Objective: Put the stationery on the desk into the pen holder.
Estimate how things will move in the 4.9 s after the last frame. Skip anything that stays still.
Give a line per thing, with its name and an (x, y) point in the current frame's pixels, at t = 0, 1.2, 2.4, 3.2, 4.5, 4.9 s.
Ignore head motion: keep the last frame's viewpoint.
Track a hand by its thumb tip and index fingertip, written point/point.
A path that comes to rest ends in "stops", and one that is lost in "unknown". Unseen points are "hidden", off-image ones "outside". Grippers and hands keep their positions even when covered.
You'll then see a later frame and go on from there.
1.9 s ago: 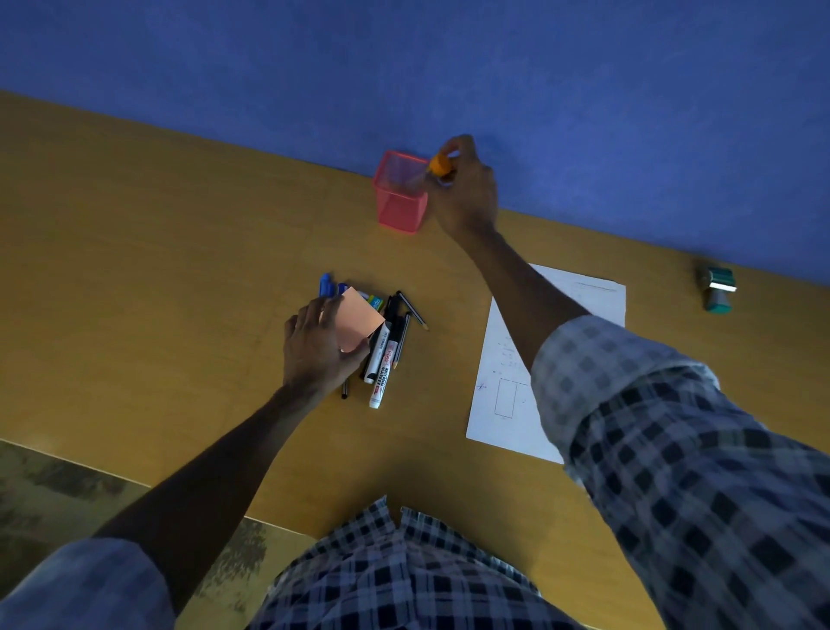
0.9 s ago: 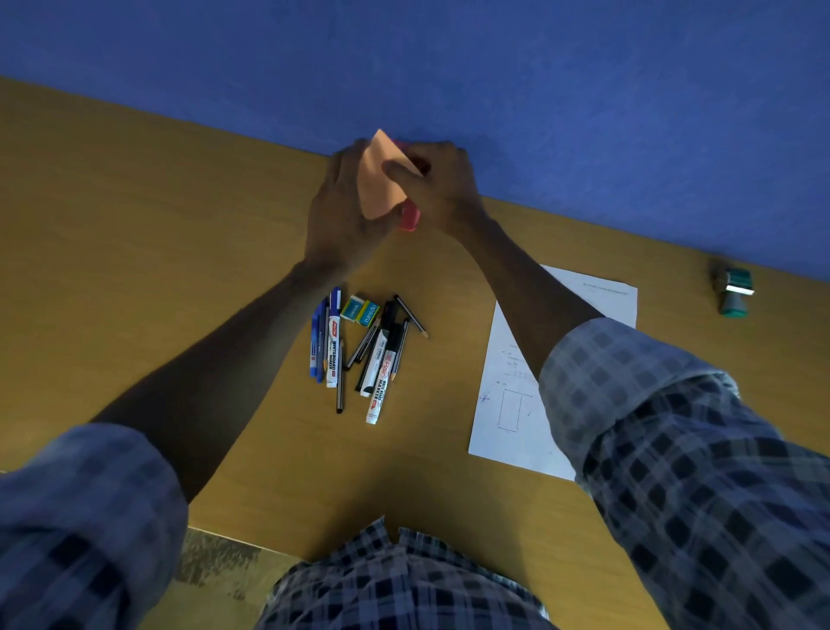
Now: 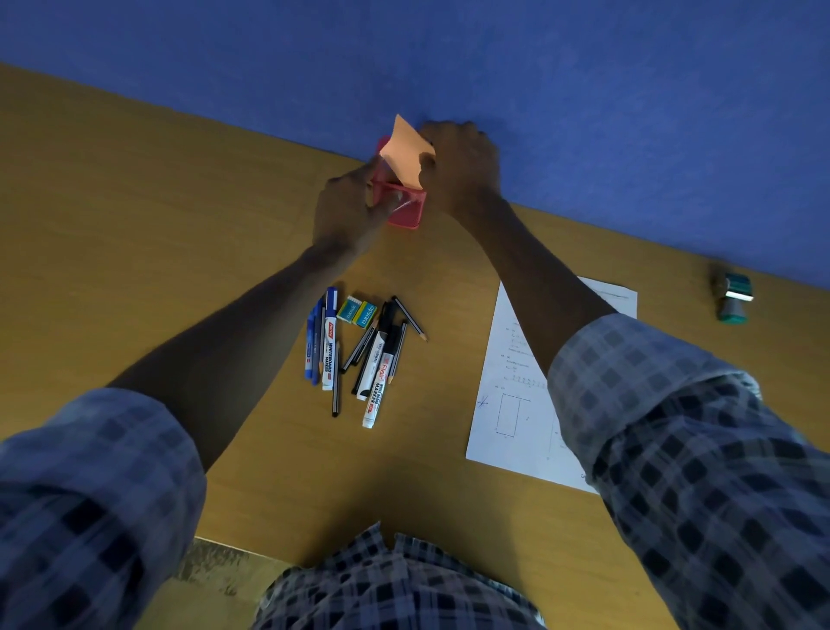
red mesh pen holder: (401, 192) (415, 214) stops
orange sticky note pad: (406, 153) (418, 199) stops
small green-blue eraser box: (350, 309) (355, 314) (397, 180) hidden hidden hidden
small green-blue eraser box: (366, 314) (368, 317) (442, 163) hidden hidden hidden
white marker with black cap: (375, 355) (375, 355) (375, 355) (375, 355) (368, 336) (367, 298)
left hand: (405, 185)/(383, 142) (365, 321)/(362, 289) (404, 182)/(398, 178) (388, 279)/(384, 269) (387, 294)/(379, 291) (380, 247)/(376, 246)
right hand: (428, 151)/(427, 130) (372, 305)/(376, 293) (432, 154)/(437, 148) (431, 249)/(434, 242) (387, 325)/(398, 337) (373, 338)/(391, 326)

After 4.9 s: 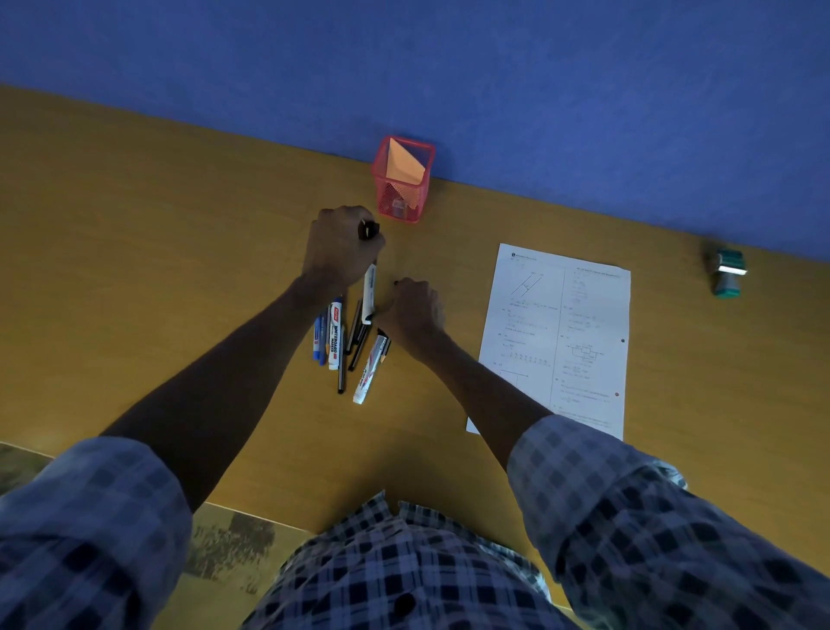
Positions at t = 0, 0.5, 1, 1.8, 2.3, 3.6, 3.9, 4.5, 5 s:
white marker with black cap: (370, 279) (366, 171) (383, 136) (392, 153) hidden hidden hidden hidden hidden
white marker with black cap and red label: (373, 360) (407, 228) (413, 152) (410, 156) (417, 174) stops
white marker with blue cap: (335, 330) (335, 330) (335, 330) (335, 330) (335, 330) (343, 272) (376, 171) (406, 142) (407, 170)
blue pen: (318, 333) (318, 333) (318, 333) (318, 333) (318, 333) (316, 274) (338, 175) (380, 128) (371, 167)
left hand: (379, 230)/(376, 231) (361, 122)/(362, 118) (387, 110)/(386, 105) (379, 145)/(376, 118) (353, 240)/(344, 228) (333, 226)/(324, 229) (345, 126)/(340, 125) (389, 108)/(379, 107) (360, 152)/(350, 147)
right hand: (376, 316)/(393, 305) (419, 189)/(428, 184) (426, 123)/(432, 117) (416, 144)/(426, 138) (414, 198)/(419, 185) (333, 247)/(349, 223) (381, 155)/(404, 127) (414, 122)/(431, 101) (412, 164)/(418, 148)

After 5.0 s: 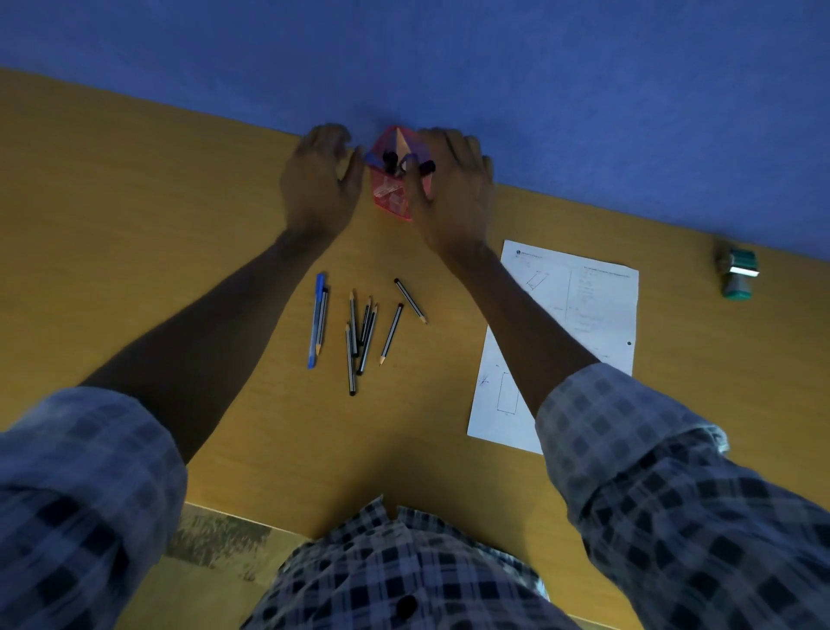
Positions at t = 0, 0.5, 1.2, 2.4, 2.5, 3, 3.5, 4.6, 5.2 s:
blue pen and pencil bunch: (318, 320) (315, 326) (307, 329) (394, 74) (397, 67) (393, 94) (404, 113) (413, 134) hidden
black striped pencil: (354, 320) (354, 320) (359, 316) (440, 110) (440, 111) (440, 125) hidden hidden hidden
left hand: (359, 145)/(347, 140) (323, 280)/(313, 274) (307, 281)/(313, 277) (390, 41)/(396, 37) (392, 34)/(397, 35) (381, 74)/(390, 70) (403, 102)/(407, 85) (347, 245)/(348, 245) (352, 267)/(345, 265)
right hand: (415, 160)/(420, 142) (353, 296)/(361, 292) (349, 289)/(353, 277) (457, 91)/(461, 85) (457, 94)/(459, 86) (454, 112)/(457, 105) (442, 134)/(443, 120) (412, 128)/(408, 129) (428, 146)/(436, 118)

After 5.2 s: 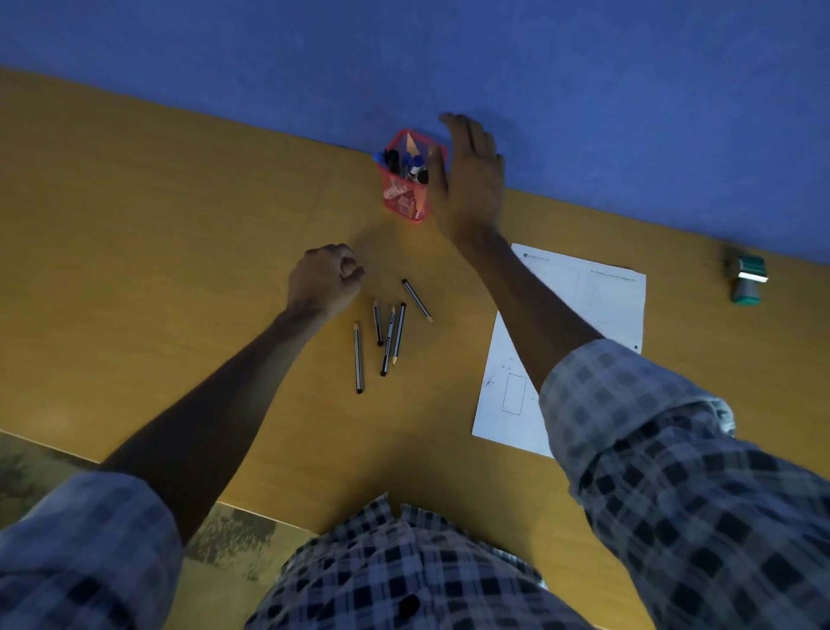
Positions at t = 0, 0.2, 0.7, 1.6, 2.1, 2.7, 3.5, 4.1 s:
long black striped pencil: (358, 357) (358, 357) (355, 359) (382, 108) hidden hidden hidden hidden
short black striped pencil: (416, 300) (416, 300) (411, 295) (473, 148) hidden hidden hidden hidden
short black striped pencil: (377, 323) (377, 323) (377, 323) (377, 323) (377, 323) (377, 323) (369, 332) (363, 290)
left hand: (362, 266)/(355, 265) (368, 298)/(349, 286) (358, 334)/(342, 335) (372, 107)/(375, 94) (410, 130)/(391, 116) (381, 226)/(368, 229) (375, 303)/(373, 313) (372, 277)/(368, 264)
right hand: (439, 148)/(447, 120) (430, 215)/(445, 174) (418, 300)/(427, 300) (488, 143)/(474, 151) (432, 129)/(447, 122) (424, 266)/(425, 265) (388, 307)/(392, 312) (403, 300)/(398, 298)

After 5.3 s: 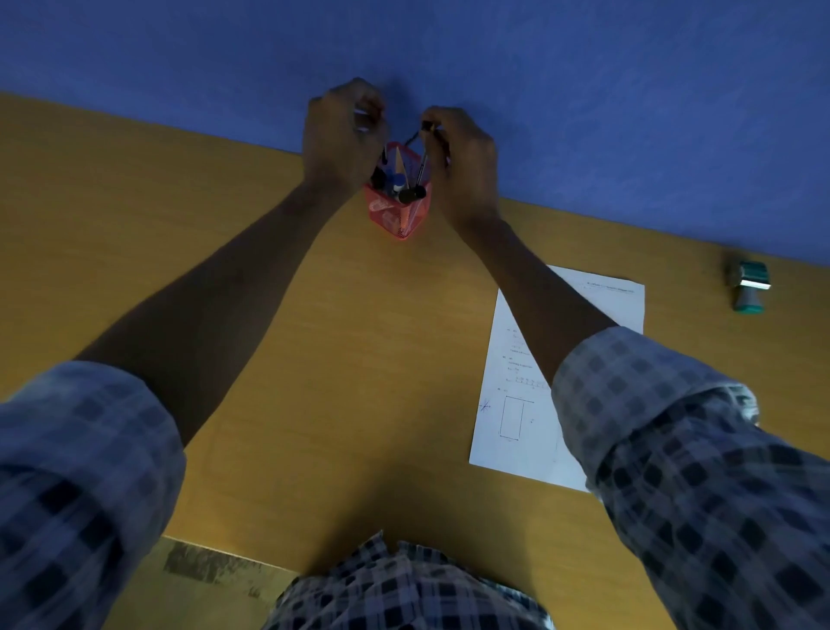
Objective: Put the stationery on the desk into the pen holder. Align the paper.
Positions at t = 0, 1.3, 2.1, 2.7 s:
red mesh pen holder: (398, 195) (387, 183) stops
left hand: (376, 119)/(380, 111) (360, 149)/(365, 179) (427, 316)/(407, 280) (482, 436)/(478, 367)
right hand: (438, 134)/(431, 131) (401, 205)/(397, 199) (499, 329)/(517, 297) (558, 435)/(590, 376)

